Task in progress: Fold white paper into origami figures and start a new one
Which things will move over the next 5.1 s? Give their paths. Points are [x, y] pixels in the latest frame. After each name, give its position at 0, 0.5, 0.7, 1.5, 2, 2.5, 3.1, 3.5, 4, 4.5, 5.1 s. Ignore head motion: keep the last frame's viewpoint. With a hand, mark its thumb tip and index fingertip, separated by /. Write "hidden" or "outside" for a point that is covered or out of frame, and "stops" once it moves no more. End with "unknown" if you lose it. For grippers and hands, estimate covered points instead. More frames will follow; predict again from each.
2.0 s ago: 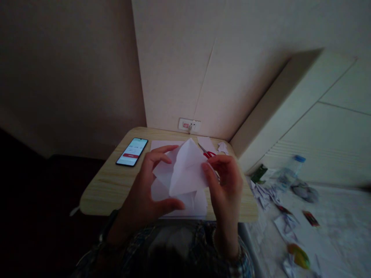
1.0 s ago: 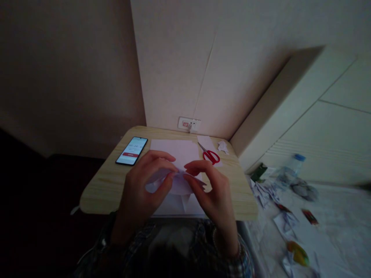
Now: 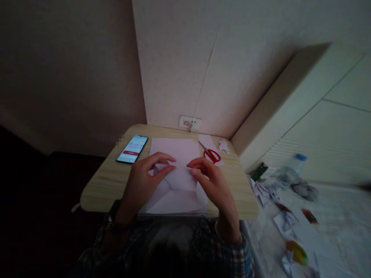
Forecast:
creased white origami paper: [177, 188] [179, 190] [179, 188] [179, 161] [185, 163] [189, 180] [187, 173] [181, 164] [177, 155] [181, 161] [188, 154]
left hand: [176, 166]/[175, 164] [180, 174]/[176, 175] [176, 169]/[174, 160] unknown
right hand: [190, 168]/[188, 168] [185, 171]/[188, 171] [196, 164]/[192, 158] [189, 168]/[189, 164] [195, 166]/[196, 161] [196, 174]/[191, 174] [205, 163]/[204, 158] [206, 165]/[204, 160] [207, 163]/[204, 162] [200, 163]/[200, 165] [202, 160]/[207, 165]

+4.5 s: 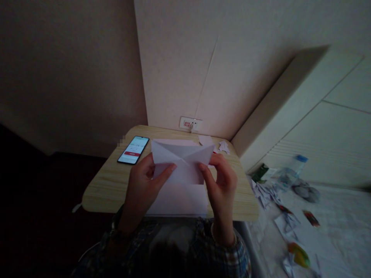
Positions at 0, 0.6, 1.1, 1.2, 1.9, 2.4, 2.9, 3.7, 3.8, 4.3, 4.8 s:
creased white origami paper: [181, 161] [188, 155] [187, 151] [185, 150] [182, 161] [181, 162] [186, 167] [181, 172] [181, 174] [182, 180] [185, 176]
left hand: [175, 164]/[171, 158] [172, 164]/[163, 163] [171, 164]/[180, 151] [171, 163]/[179, 150] [174, 163]/[159, 166] [174, 165]/[158, 145] [171, 170]/[184, 169] [181, 169]/[180, 159] [182, 169]/[185, 164] [182, 169]/[185, 173] [185, 174]/[186, 163]
right hand: [200, 164]/[200, 166] [202, 161]/[207, 166] [210, 164]/[204, 168] [203, 164]/[199, 168] [194, 162]/[188, 163] [190, 165]/[189, 165] [191, 166]/[190, 165] [192, 166]/[192, 170] [191, 166]/[192, 169] [185, 172]/[190, 178] [188, 172]/[191, 168]

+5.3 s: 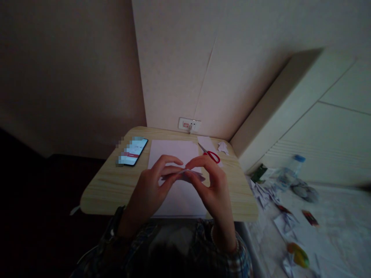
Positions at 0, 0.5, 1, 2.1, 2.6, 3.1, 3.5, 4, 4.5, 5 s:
creased white origami paper: [183, 175] [182, 175] [181, 174] [187, 175] [182, 169] [180, 167] [181, 168] [182, 162] [184, 166] [180, 163]
left hand: [183, 173]/[182, 165] [180, 172]/[182, 171] [176, 169]/[177, 172] [180, 174]/[178, 179] [180, 175]/[179, 178] [179, 172]/[177, 177] [179, 173]/[178, 177] [181, 173]/[181, 180] [185, 179]/[181, 188] [173, 171]/[175, 179]
right hand: [186, 170]/[187, 171] [186, 170]/[187, 170] [186, 170]/[187, 174] [190, 170]/[193, 168] [187, 170]/[186, 173] [189, 169]/[195, 180] [192, 170]/[196, 176] [185, 172]/[186, 172] [205, 167]/[208, 170] [197, 171]/[200, 179]

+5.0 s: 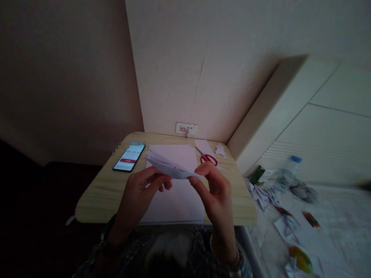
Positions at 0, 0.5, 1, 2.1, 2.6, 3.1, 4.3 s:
creased white origami paper: [174, 168] [178, 165] [181, 167] [180, 178] [179, 174] [179, 168] [168, 188]
left hand: [168, 176]/[170, 183] [175, 177]/[172, 188] [178, 176]/[176, 182] [169, 177]/[167, 171] [167, 170]/[164, 163] [168, 173]/[166, 166] [176, 179]/[174, 182]
right hand: [191, 175]/[195, 183] [180, 174]/[183, 180] [199, 168]/[202, 176] [182, 180]/[186, 185] [178, 180]/[180, 182] [182, 175]/[184, 186] [176, 182]/[179, 189]

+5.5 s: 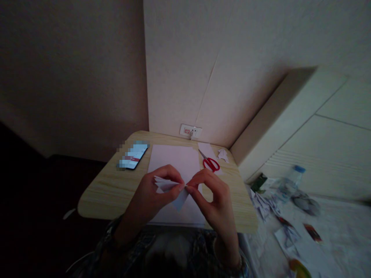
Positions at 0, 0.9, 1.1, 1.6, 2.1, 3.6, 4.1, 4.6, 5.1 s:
creased white origami paper: [177, 192] [192, 192] [192, 191] [190, 191] [184, 193] [185, 190] [185, 188] [187, 185] [186, 185]
left hand: [183, 184]/[180, 188] [172, 178]/[170, 184] [173, 179]/[171, 184] [180, 181]/[180, 182] [183, 184]/[183, 188] [183, 181]/[184, 187] [181, 180]/[181, 185] [181, 181]/[181, 185] [179, 179]/[179, 183]
right hand: [187, 186]/[188, 192] [203, 185]/[203, 191] [203, 184]/[204, 191] [199, 181]/[200, 189] [190, 185]/[191, 191] [190, 182]/[192, 187] stops

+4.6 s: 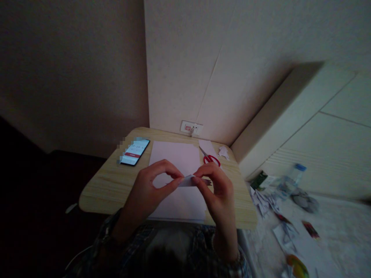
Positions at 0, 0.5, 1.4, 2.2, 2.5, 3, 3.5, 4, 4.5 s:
creased white origami paper: [187, 181] [186, 181] [186, 181] [189, 182] [196, 187] [187, 168] [184, 169] [184, 173] [185, 175]
left hand: [181, 177]/[181, 181] [178, 175]/[179, 179] [177, 175]/[176, 179] [179, 177]/[179, 180] [187, 186]/[184, 190] [177, 171]/[172, 173] [176, 168]/[177, 164] [184, 177]/[184, 162] [185, 179]/[185, 159]
right hand: [194, 176]/[195, 181] [192, 177]/[193, 181] [197, 177]/[198, 181] [209, 174]/[210, 180] [206, 172]/[205, 177] [198, 175]/[195, 178] [189, 181]/[190, 179] [185, 182]/[191, 179] [188, 181]/[193, 179]

